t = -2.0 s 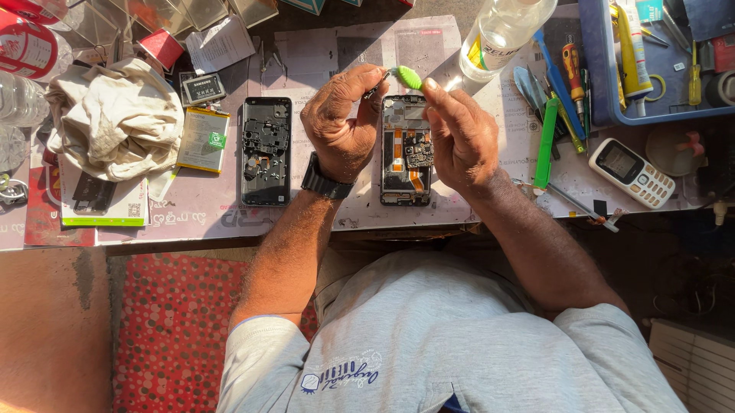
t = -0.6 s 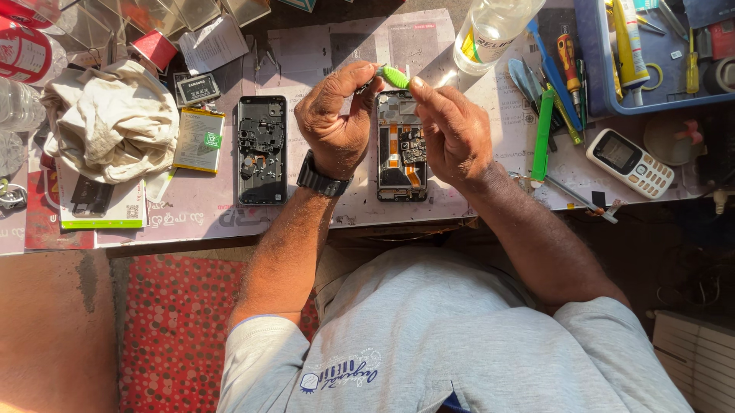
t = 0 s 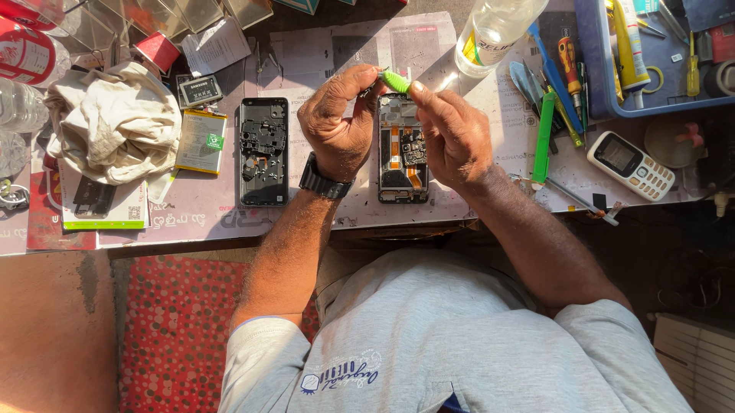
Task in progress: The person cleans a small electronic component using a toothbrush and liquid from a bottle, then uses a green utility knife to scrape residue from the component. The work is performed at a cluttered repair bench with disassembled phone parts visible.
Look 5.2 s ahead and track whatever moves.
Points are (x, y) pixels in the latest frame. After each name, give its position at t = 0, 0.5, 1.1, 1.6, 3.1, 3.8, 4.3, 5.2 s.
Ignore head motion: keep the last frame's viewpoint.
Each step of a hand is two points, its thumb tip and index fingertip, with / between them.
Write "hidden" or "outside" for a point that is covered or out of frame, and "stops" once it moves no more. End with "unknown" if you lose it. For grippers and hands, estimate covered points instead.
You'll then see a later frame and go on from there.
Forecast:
green toothbrush: (407, 88) (407, 92) (407, 84) (447, 84) (457, 129) (445, 126) (449, 130) (439, 134)
small black circuit board: (372, 83) (372, 85) (370, 82) (382, 80) (408, 100) (410, 106) stops
left hand: (382, 86)/(372, 73) (381, 86)/(375, 72) (382, 86)/(375, 72) (386, 92)/(386, 83) (402, 115)/(405, 88) (406, 118)/(411, 93) stops
right hand: (412, 102)/(407, 69) (414, 100)/(407, 69) (414, 102)/(408, 71) (426, 98)/(432, 69) (453, 144)/(457, 125) (447, 139)/(447, 120) (448, 141)/(449, 123) (442, 148)/(445, 129)

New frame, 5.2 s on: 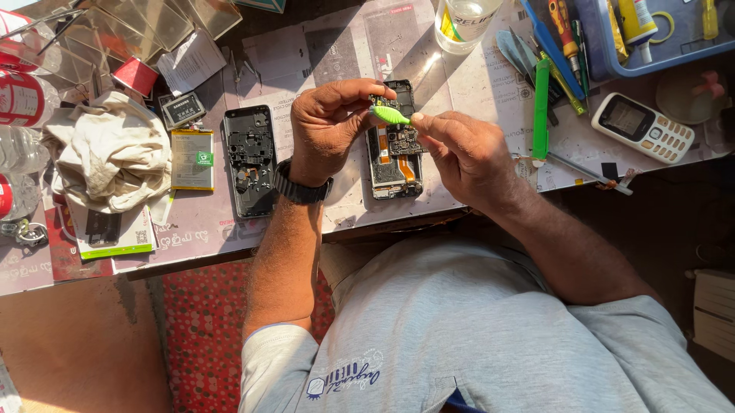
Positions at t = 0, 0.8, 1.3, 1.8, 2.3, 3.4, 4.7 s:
green toothbrush: (411, 123) (417, 117) (417, 118) (410, 94) (410, 120) stops
left hand: (377, 114)/(377, 89) (377, 113)/(378, 87) (367, 102)/(367, 79) (371, 111)/(371, 84) (373, 106)/(374, 84) (369, 108)/(370, 85) (367, 109)/(367, 86)
right hand: (418, 137)/(416, 117) (416, 129)/(415, 111) (422, 130)/(422, 111) (413, 109)/(410, 90) (414, 127)/(412, 110) (411, 132)/(409, 111) (409, 130)/(405, 111)

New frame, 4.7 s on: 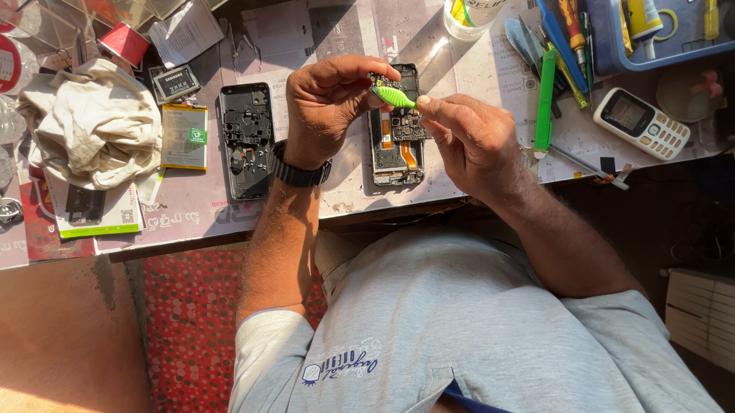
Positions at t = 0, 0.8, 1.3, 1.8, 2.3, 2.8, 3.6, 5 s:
green toothbrush: (417, 106) (419, 103) (421, 105) (419, 95) (416, 89) (418, 100) (432, 90) (439, 86)
right hand: (419, 118)/(418, 98) (419, 119)/(418, 97) (421, 123)/(421, 103) (424, 114)/(429, 96) (419, 109)/(422, 88) (423, 109)/(424, 90) (429, 108)/(431, 86) (414, 93)/(421, 77)

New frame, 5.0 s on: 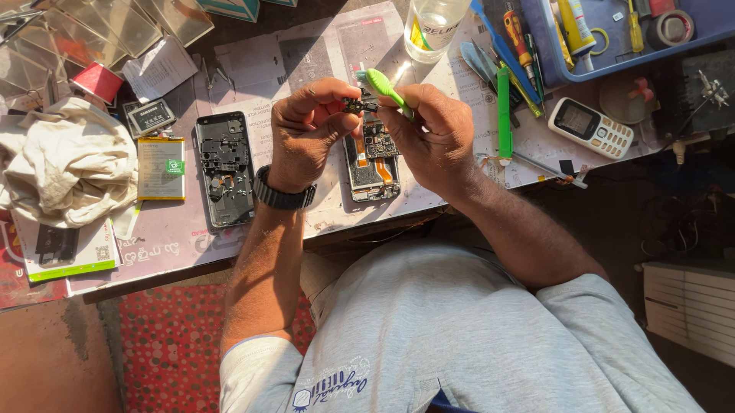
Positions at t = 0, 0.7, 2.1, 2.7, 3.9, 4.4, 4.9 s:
green toothbrush: (404, 108) (421, 120) (394, 101) stops
small black circuit board: (361, 104) (349, 97) stops
left hand: (356, 123)/(354, 96) (347, 107)/(342, 92) (352, 107)/(351, 94) (352, 106)/(349, 94) (349, 105)/(348, 93) stops
right hand: (382, 115)/(387, 101) (399, 124)/(402, 92) (392, 114)/(389, 83) stops

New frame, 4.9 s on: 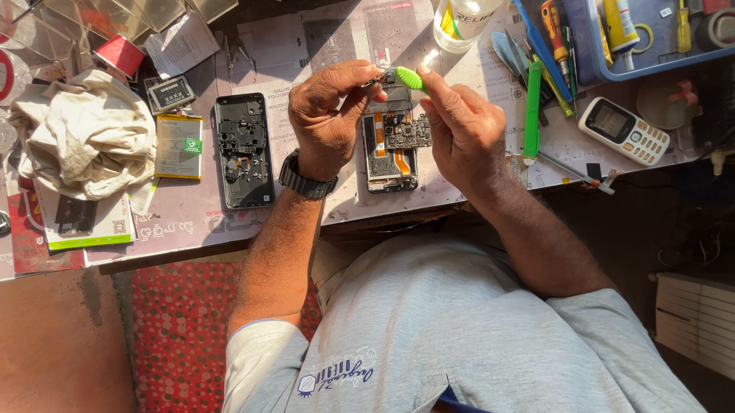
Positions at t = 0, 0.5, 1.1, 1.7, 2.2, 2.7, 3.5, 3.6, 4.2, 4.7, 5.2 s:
green toothbrush: (424, 88) (419, 94) (452, 83) (439, 87) (474, 111) (487, 138) stops
small black circuit board: (378, 79) (376, 85) (395, 95) (398, 92) (355, 168) (355, 168) (351, 169) (352, 168) (362, 175) (395, 194) (397, 189)
phone motherboard: (408, 133) (408, 133) (408, 133) (408, 133) (408, 133) (398, 144) (393, 113) (392, 112) hidden hidden hidden
left hand: (372, 87)/(373, 74) (374, 88)/(377, 75) (393, 113)/(393, 82) (388, 95)/(386, 77) (343, 78)/(328, 106) (359, 146)/(356, 131) (350, 170)/(349, 161) (348, 167)/(349, 160) (350, 172)/(354, 168) (385, 192)/(386, 180) (389, 196)/(386, 185)
right hand: (417, 98)/(418, 66) (414, 104)/(413, 72) (417, 97)/(412, 88) (419, 101)/(414, 90) (455, 120)/(462, 91) (434, 158)/(423, 128) (426, 124)/(432, 93) (425, 124)/(433, 95) (416, 171)/(413, 144) (402, 209)/(406, 184) (406, 199)/(413, 181)

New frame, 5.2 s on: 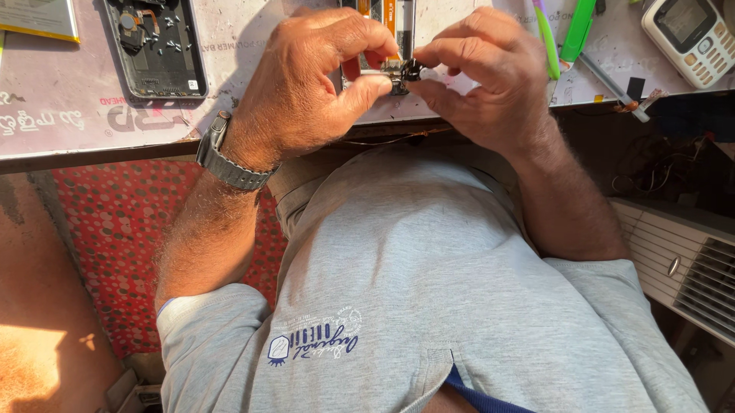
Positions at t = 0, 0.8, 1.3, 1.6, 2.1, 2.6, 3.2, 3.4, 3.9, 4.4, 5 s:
small black circuit board: (402, 71) (396, 71) (401, 76) (402, 74) (410, 72) (405, 78) (402, 92) (389, 88) (399, 72) (411, 59) (383, 62)
left hand: (384, 82)/(382, 61) (380, 78)/(371, 63) (391, 78)/(379, 60) (391, 73)/(383, 60) (392, 89)/(381, 76) (387, 97)/(379, 87) (388, 107)/(377, 99) (382, 108)/(371, 102) (381, 84)/(369, 77) (389, 70)/(377, 65) (375, 51)/(364, 43)
right hand: (407, 88)/(423, 59) (405, 90)/(423, 55) (402, 99)/(425, 63) (407, 81)/(426, 64) (392, 83)/(419, 45) (399, 99)/(418, 63) (398, 111)/(415, 78) (413, 102)/(433, 71) outside (651, 40)/(669, 25) outside

